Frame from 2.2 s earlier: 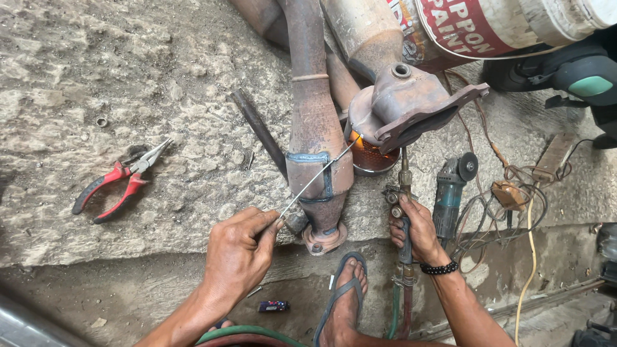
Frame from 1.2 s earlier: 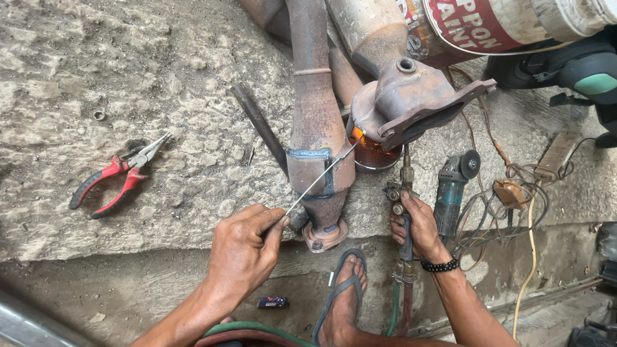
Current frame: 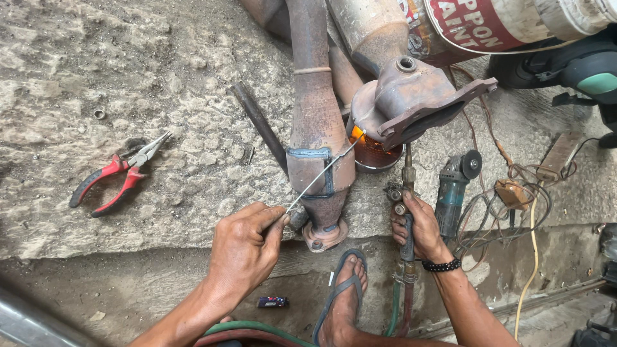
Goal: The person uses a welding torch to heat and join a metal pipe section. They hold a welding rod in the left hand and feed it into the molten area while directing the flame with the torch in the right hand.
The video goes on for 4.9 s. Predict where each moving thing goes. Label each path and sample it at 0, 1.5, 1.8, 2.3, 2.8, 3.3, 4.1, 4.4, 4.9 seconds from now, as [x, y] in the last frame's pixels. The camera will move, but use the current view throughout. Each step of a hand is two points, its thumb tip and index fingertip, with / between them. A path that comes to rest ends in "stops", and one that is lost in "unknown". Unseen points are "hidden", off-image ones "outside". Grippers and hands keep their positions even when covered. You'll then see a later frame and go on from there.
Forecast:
brass gas welding torch: [408, 189] [427, 209] [423, 212] [423, 212] [413, 201] [414, 200] [416, 202] [412, 200] [411, 198]
long thin welding rod: [303, 194] [310, 214] [323, 232] [338, 244] [330, 223] [332, 219] [338, 228] stops
left hand: [283, 218]/[287, 224] [285, 247]/[287, 240] [296, 260]/[298, 253] [321, 252]/[328, 254] [319, 225]/[324, 229] [322, 218]/[325, 224] [330, 227]/[334, 232] stops
right hand: [405, 194]/[400, 208] [426, 219]/[413, 228] [423, 225]/[407, 226] [424, 217]/[413, 234] [413, 215]/[405, 227] [413, 210]/[404, 223] [404, 212]/[404, 225] stops

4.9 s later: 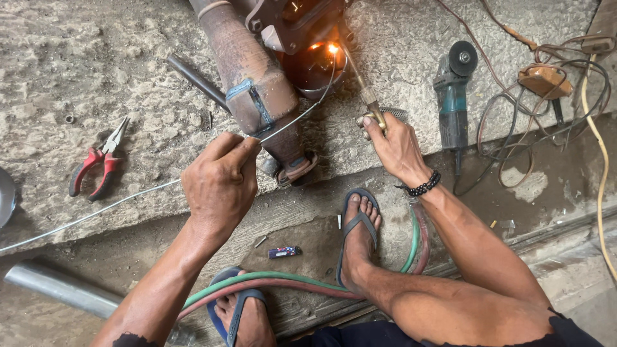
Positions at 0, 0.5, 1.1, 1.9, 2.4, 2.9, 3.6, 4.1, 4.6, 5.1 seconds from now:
brass gas welding torch: [374, 107] [374, 110] [381, 103] [384, 91] stops
long thin welding rod: [263, 141] [265, 138] [261, 143] [273, 151] [278, 149] [278, 150] [277, 147] [277, 145] [271, 144] [271, 145]
left hand: [251, 142]/[262, 147] [254, 140]/[262, 145] [249, 147]/[256, 157] [266, 158]/[269, 156] [269, 155]/[276, 153] [268, 156]/[275, 155] [267, 154]/[274, 152] [268, 153]/[274, 150] [263, 149]/[270, 148] [263, 150]/[270, 149]
right hand: [368, 120]/[375, 137] [370, 122]/[374, 136] [381, 115]/[391, 133] [385, 105]/[404, 117] [392, 106]/[398, 115] [389, 103]/[397, 114] stops

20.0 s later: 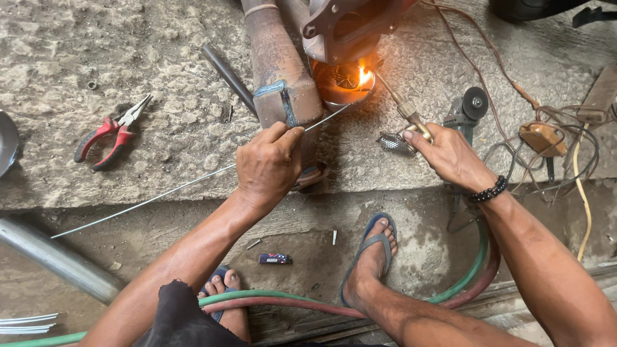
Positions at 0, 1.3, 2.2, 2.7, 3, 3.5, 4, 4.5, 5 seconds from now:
right hand: [408, 130]/[423, 150] [416, 128]/[422, 149] stops

